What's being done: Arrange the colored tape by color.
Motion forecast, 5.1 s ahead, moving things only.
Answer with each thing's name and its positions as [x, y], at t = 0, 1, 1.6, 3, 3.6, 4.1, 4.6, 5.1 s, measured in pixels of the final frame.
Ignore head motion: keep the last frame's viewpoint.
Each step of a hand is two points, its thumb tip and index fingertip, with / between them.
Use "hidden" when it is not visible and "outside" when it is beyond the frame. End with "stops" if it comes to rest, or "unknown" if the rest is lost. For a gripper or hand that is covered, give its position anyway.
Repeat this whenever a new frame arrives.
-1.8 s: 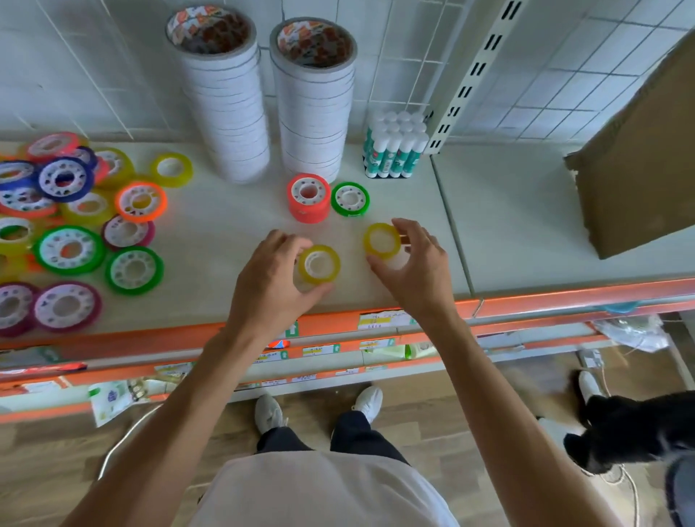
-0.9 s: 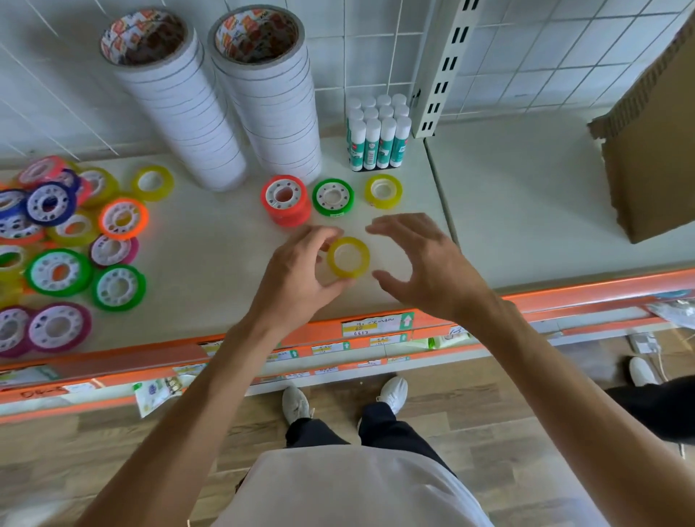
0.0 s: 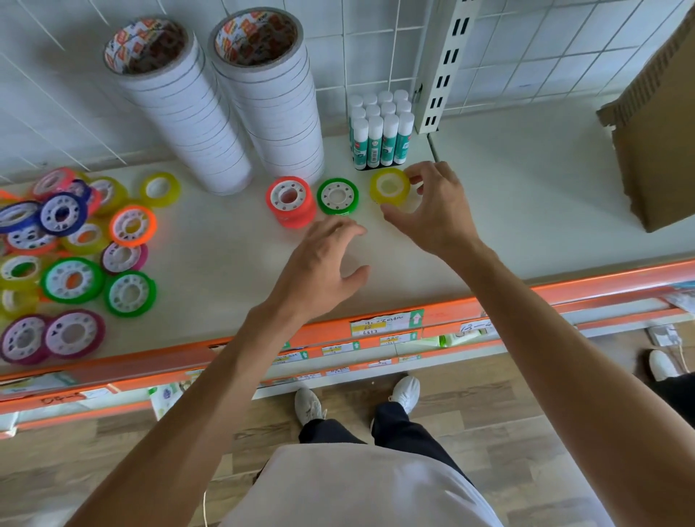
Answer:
green tape roll: [130, 293] [130, 293] [130, 293] [167, 307] [274, 270] [342, 202] [336, 197] [335, 193]
magenta tape roll: [74, 334] [74, 334] [74, 334] [81, 326] [194, 303] [281, 279] stops
left hand: [365, 267]/[360, 235] [354, 275]/[349, 253] [331, 279]/[332, 248] [104, 336]/[55, 318] [210, 324]/[182, 285] [293, 297]/[273, 263] [299, 298]/[277, 261] [301, 299]/[276, 261]
right hand: [384, 208]/[407, 178] [373, 198]/[399, 170] [361, 261]/[381, 210] [156, 332]/[165, 282] [259, 296]/[277, 244] [332, 223]/[356, 183] [325, 209]/[352, 172] [331, 218]/[339, 171]

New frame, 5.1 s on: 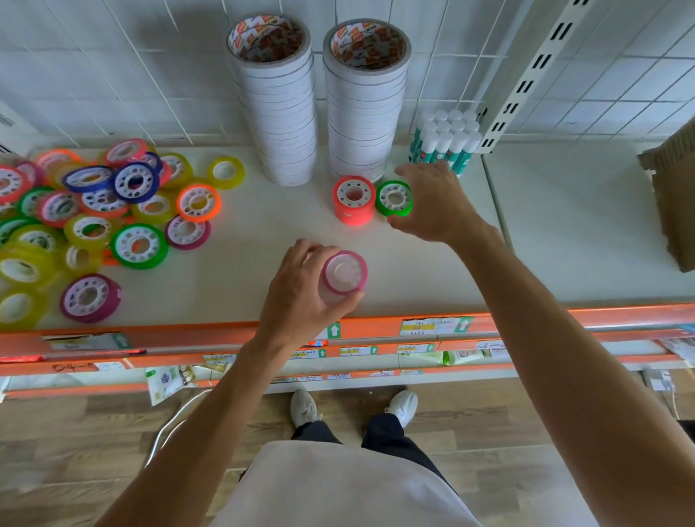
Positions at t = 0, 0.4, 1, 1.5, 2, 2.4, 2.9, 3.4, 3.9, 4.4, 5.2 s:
magenta tape roll: [344, 273] [344, 271] [344, 273] [344, 273] [343, 272] [346, 273] [345, 272] [342, 268] [309, 208] [309, 210] [303, 210]
left hand: [360, 292]/[337, 253] [358, 296]/[335, 253] [360, 296]/[336, 254] [359, 296]/[336, 253] [359, 293]/[335, 253] [362, 295]/[338, 254] [362, 295]/[338, 252] [355, 288]/[333, 247] [320, 230]/[298, 199] [311, 232]/[302, 198] [189, 276]/[180, 240]
right hand: [389, 220]/[401, 177] [387, 224]/[393, 182] [381, 226]/[383, 187] [386, 228]/[394, 187] [408, 216]/[418, 173] [432, 218]/[454, 175] [426, 217]/[446, 176] [405, 239]/[427, 198] [332, 267]/[347, 248] [319, 271]/[340, 248] [208, 240]/[215, 200]

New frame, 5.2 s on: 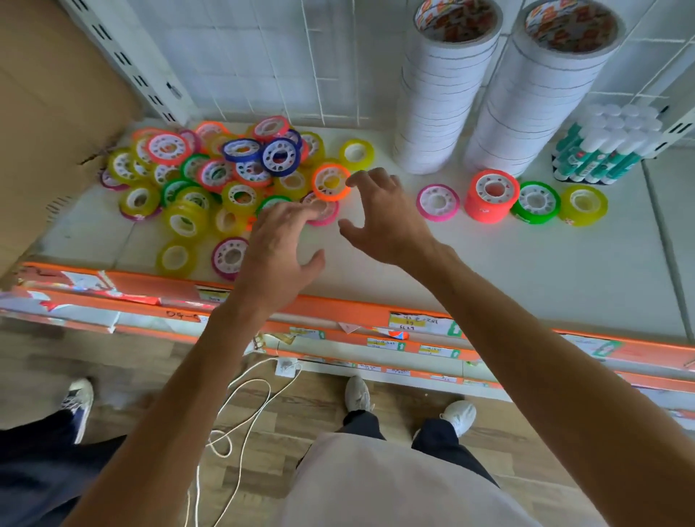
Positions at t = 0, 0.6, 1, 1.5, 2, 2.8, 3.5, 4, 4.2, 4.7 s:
orange tape roll: [331, 181] [339, 199] [399, 244] [398, 245] [382, 205] stops
green tape roll: [274, 204] [277, 216] [319, 221] [306, 226] [302, 229] [363, 233] [481, 247] [558, 192] [548, 193] [542, 197]
left hand: [320, 252]/[317, 216] [281, 236]/[271, 196] [329, 240]/[316, 202] [319, 245]/[304, 205] [314, 250]/[297, 208] [369, 258]/[362, 205] [471, 278]/[485, 219] [478, 268]/[493, 217] [473, 271]/[486, 225] [473, 283]/[482, 242]
right hand: [340, 219]/[349, 182] [319, 217]/[344, 173] [379, 260]/[407, 217] [378, 262]/[404, 221] [368, 221]/[390, 183] [387, 258]/[388, 210] [485, 274]/[485, 251] [554, 215]/[563, 194] [542, 215]/[557, 180] [533, 224]/[555, 176]

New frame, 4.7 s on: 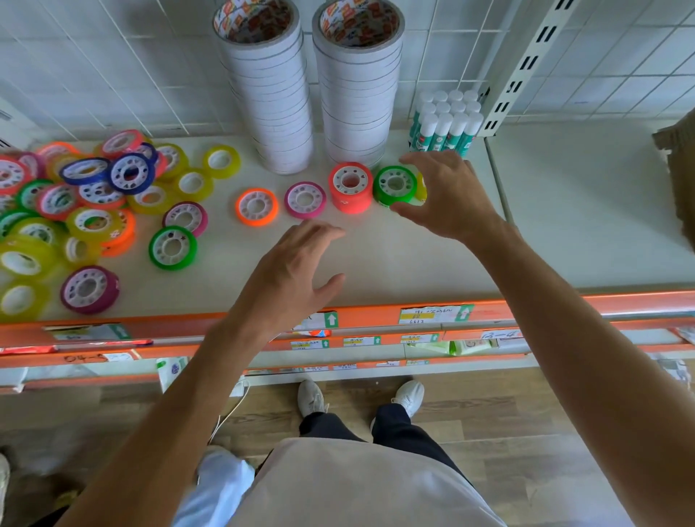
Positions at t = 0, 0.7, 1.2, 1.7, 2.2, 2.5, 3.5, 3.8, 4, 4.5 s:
left hand: [339, 275]/[341, 233] [342, 285]/[346, 249] [341, 286]/[345, 251] [344, 290]/[346, 255] [341, 290]/[345, 255] [342, 289]/[344, 254] [332, 292]/[334, 257] [314, 269]/[294, 238] [300, 251]/[269, 232] [241, 271]/[223, 247]
right hand: [395, 210]/[407, 162] [387, 216]/[384, 164] [390, 215]/[387, 161] [375, 213]/[390, 168] [391, 223]/[385, 163] [397, 219]/[385, 165] [429, 228]/[440, 187] [393, 263]/[388, 232] [350, 274]/[344, 243] [279, 252]/[293, 210]

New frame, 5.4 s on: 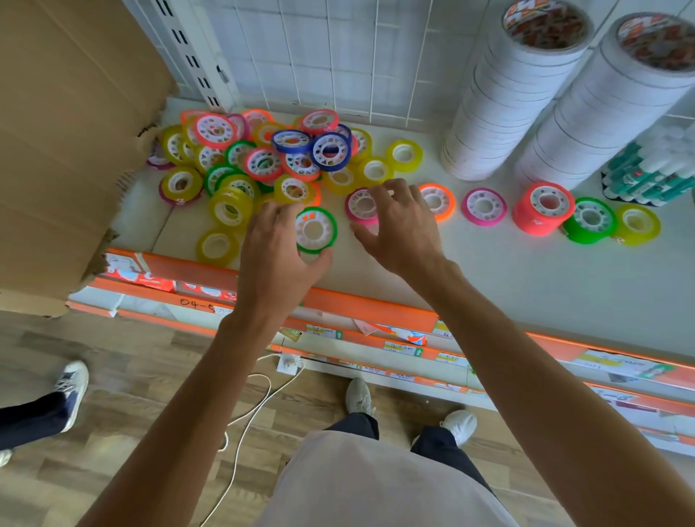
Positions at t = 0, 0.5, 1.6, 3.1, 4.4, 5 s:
green tape roll: [314, 229] [364, 244] [418, 242] [417, 242] [467, 256] [592, 251]
magenta tape roll: [364, 205] [417, 226] [485, 202] stops
left hand: [327, 249]/[300, 212] [374, 266]/[353, 227] [426, 264]/[410, 225] [425, 262]/[408, 226] [467, 280]/[467, 226] [556, 291]/[576, 242]
right hand: [356, 225]/[373, 196] [406, 250]/[425, 202] [479, 231]/[487, 188] [500, 236]/[471, 188] [493, 291]/[486, 232] [592, 284]/[610, 225]

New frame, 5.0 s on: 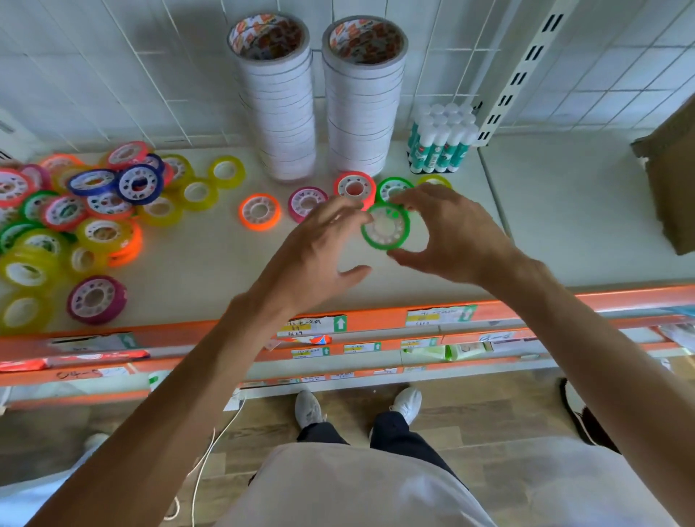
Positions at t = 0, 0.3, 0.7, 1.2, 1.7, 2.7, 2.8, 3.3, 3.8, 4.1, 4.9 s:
green tape roll: [386, 226] [402, 186] stops
magenta tape roll: [96, 299] [96, 299] [96, 299] [96, 299] [96, 299] [96, 299] [96, 299] [98, 299] [134, 289] [128, 291] [225, 255]
magenta tape roll: hidden hidden hidden hidden hidden hidden hidden hidden hidden [159, 291] [295, 207]
left hand: [363, 269]/[365, 222] [349, 255]/[351, 224] [347, 261]/[345, 232] [352, 267]/[347, 243] [340, 272]/[341, 247] [270, 277]/[266, 254] [238, 283]/[236, 264] [122, 314]/[86, 290] [154, 306]/[115, 273] [149, 308]/[111, 271] [234, 278]/[215, 237]
right hand: [390, 255]/[392, 200] [399, 210]/[416, 174] [397, 215]/[413, 180] [395, 218]/[408, 168] [400, 227]/[387, 171] [317, 270]/[323, 210] [289, 277]/[292, 222] [166, 309]/[160, 266] [172, 312]/[173, 274] [178, 314]/[182, 258] [285, 229]/[296, 182]

